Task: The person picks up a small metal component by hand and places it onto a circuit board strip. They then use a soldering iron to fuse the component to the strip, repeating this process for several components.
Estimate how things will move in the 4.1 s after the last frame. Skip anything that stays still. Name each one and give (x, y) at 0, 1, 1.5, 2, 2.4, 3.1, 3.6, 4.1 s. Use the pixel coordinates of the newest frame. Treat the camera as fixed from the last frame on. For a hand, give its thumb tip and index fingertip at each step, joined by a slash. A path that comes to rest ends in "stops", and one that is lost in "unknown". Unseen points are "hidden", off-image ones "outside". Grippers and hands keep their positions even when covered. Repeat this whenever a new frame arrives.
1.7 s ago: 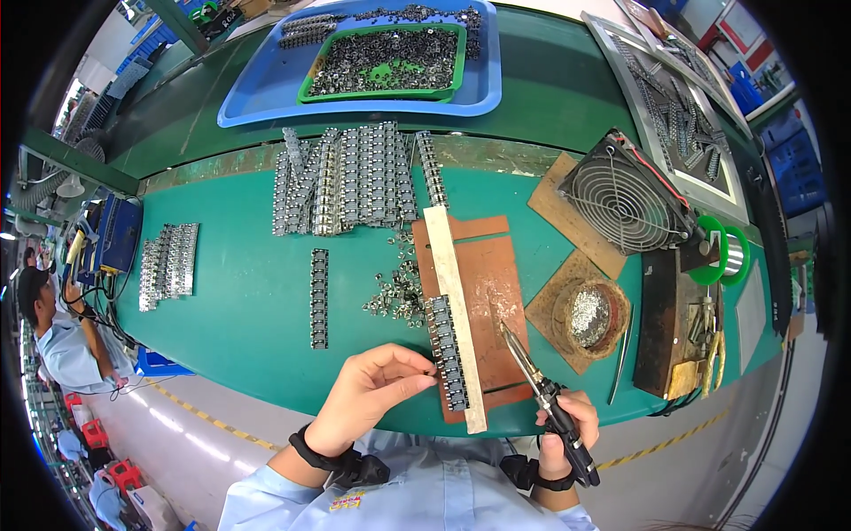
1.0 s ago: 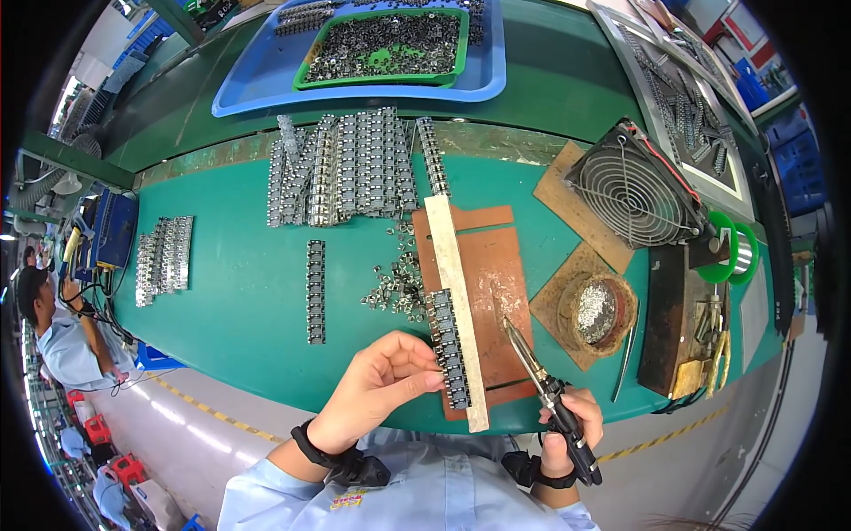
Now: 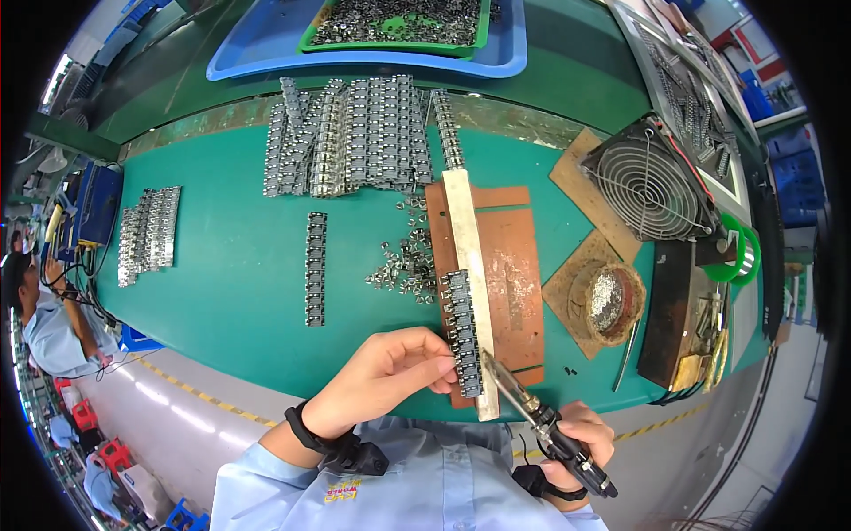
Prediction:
black soldering iron: (547, 425) (531, 434) (535, 436) (531, 434) (592, 415) (576, 385) (568, 384) (568, 384)
small metal component: hidden hidden hidden hidden hidden (396, 307) (422, 318) (452, 370)
right hand: (533, 464)/(564, 424) (518, 466)/(545, 428) (522, 468)/(549, 431) (519, 468)/(545, 432) (555, 448)/(597, 415) (560, 419)/(589, 385) (548, 415)/(583, 384) (550, 416)/(583, 384)

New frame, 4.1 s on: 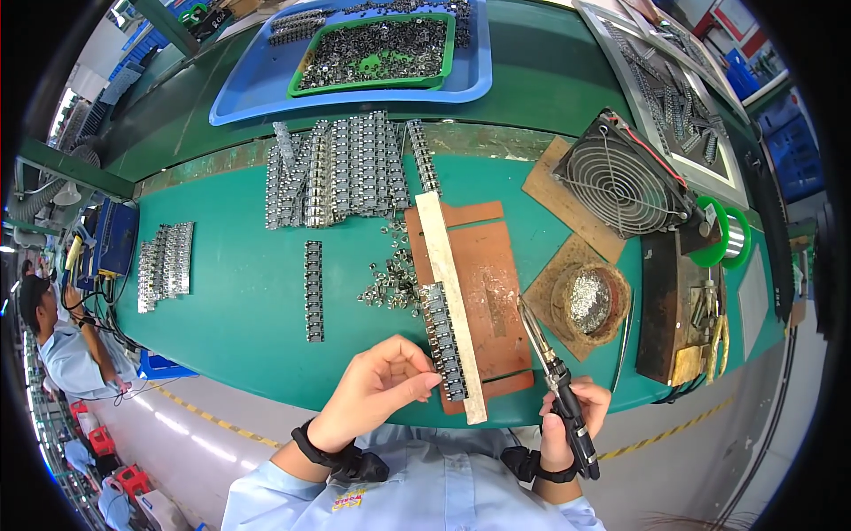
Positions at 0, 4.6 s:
black soldering iron: (560, 386) (529, 436)
right hand: (542, 418)/(577, 386) (522, 476)/(553, 435)

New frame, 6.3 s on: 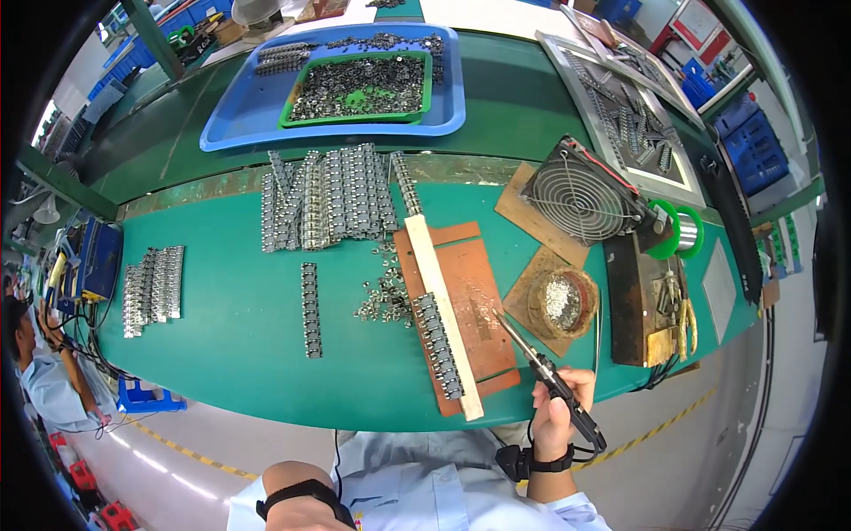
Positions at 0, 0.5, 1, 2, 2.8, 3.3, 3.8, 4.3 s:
black soldering iron: (552, 378) (553, 379) (554, 381) (524, 435) (523, 435) (536, 428) (584, 392) (530, 435)
left hand: outside outside outside (435, 377)/(441, 386) unknown
right hand: (558, 400)/(563, 374) (557, 402)/(563, 375) (559, 409)/(565, 379) (514, 467)/(539, 431) (512, 465)/(538, 430) (524, 462)/(553, 426) (568, 403)/(595, 391) (517, 465)/(546, 431)

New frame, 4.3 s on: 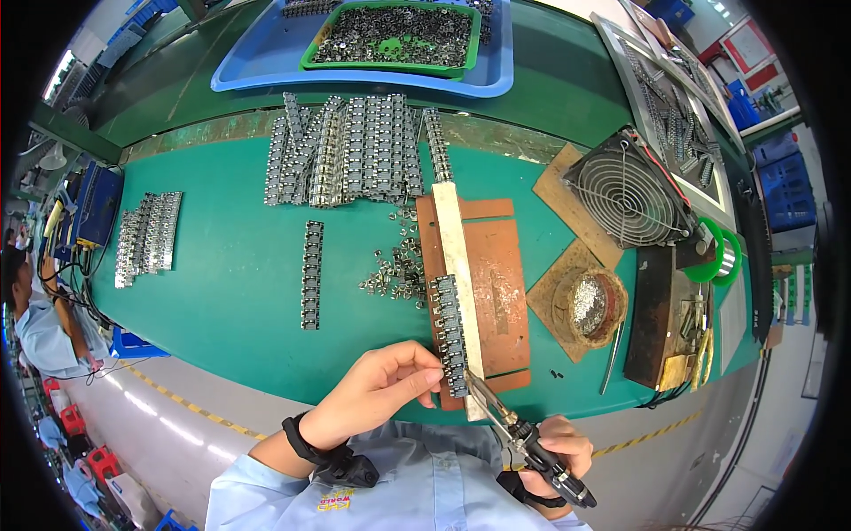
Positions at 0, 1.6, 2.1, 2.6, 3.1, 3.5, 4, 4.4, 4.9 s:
black soldering iron: (528, 442) (520, 445) (545, 433) (566, 392) (516, 389) (508, 378) (543, 376) stops
small metal component: hidden hidden hidden hidden hidden hidden (360, 285) (379, 306) (441, 382)
right hand: (509, 470)/(546, 441) (504, 472)/(536, 442) (527, 465)/(562, 431) (548, 413)/(582, 390) (482, 412)/(501, 403) (474, 398)/(491, 400) (512, 399)/(535, 394) stops

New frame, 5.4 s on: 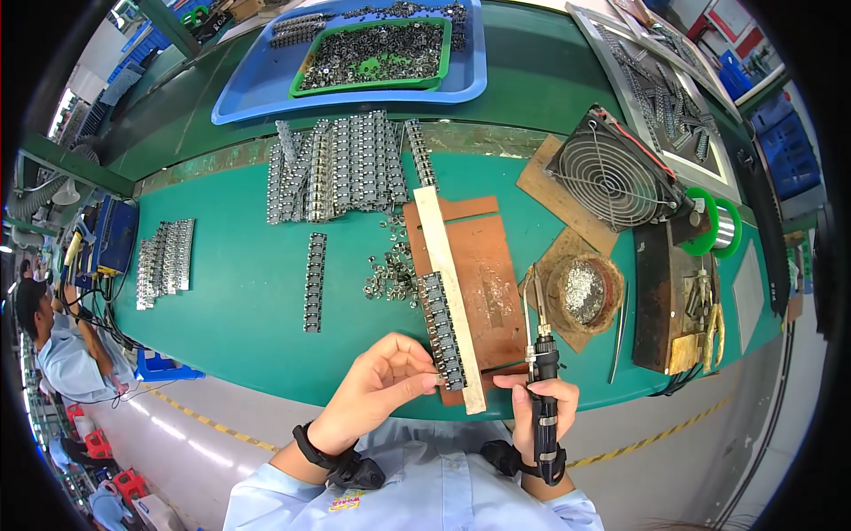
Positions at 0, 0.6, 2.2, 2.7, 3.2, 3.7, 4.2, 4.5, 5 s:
black soldering iron: (545, 370) (545, 371) (523, 439) (533, 435) (523, 443) (520, 446) (561, 395) (555, 385) (558, 385)
left hand: (434, 380)/(426, 363) (436, 381)/(431, 365) (439, 379)/(444, 385) unknown
right hand: (515, 387)/(536, 383) (513, 389)/(534, 384) (512, 477)/(536, 437) (528, 472)/(546, 430) (517, 478)/(538, 440) (516, 478)/(529, 446) (545, 431)/(579, 392) (541, 421)/(573, 382) (548, 426)/(573, 381)

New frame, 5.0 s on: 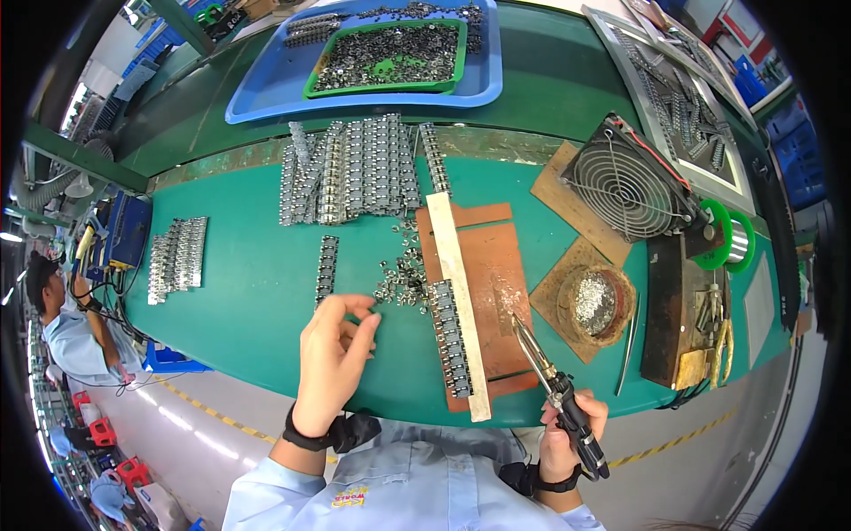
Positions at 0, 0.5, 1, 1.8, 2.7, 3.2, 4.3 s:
black soldering iron: (562, 396) (559, 395) (568, 391) (562, 393) (561, 392) (558, 399) (526, 465)
small metal component: hidden (381, 308) (408, 369) (446, 392) (451, 393) stops
left hand: (382, 326)/(377, 318) (372, 313)/(369, 310) (399, 377)/(403, 362) (438, 398)/(434, 388) (442, 397)/(433, 381) (441, 397)/(435, 385) (446, 399)/(444, 390)
right hand: (550, 436)/(578, 392) (551, 435)/(573, 392) (566, 431)/(583, 387) (558, 432)/(578, 391) (556, 431)/(575, 386) (552, 441)/(573, 401) (513, 487)/(535, 467)

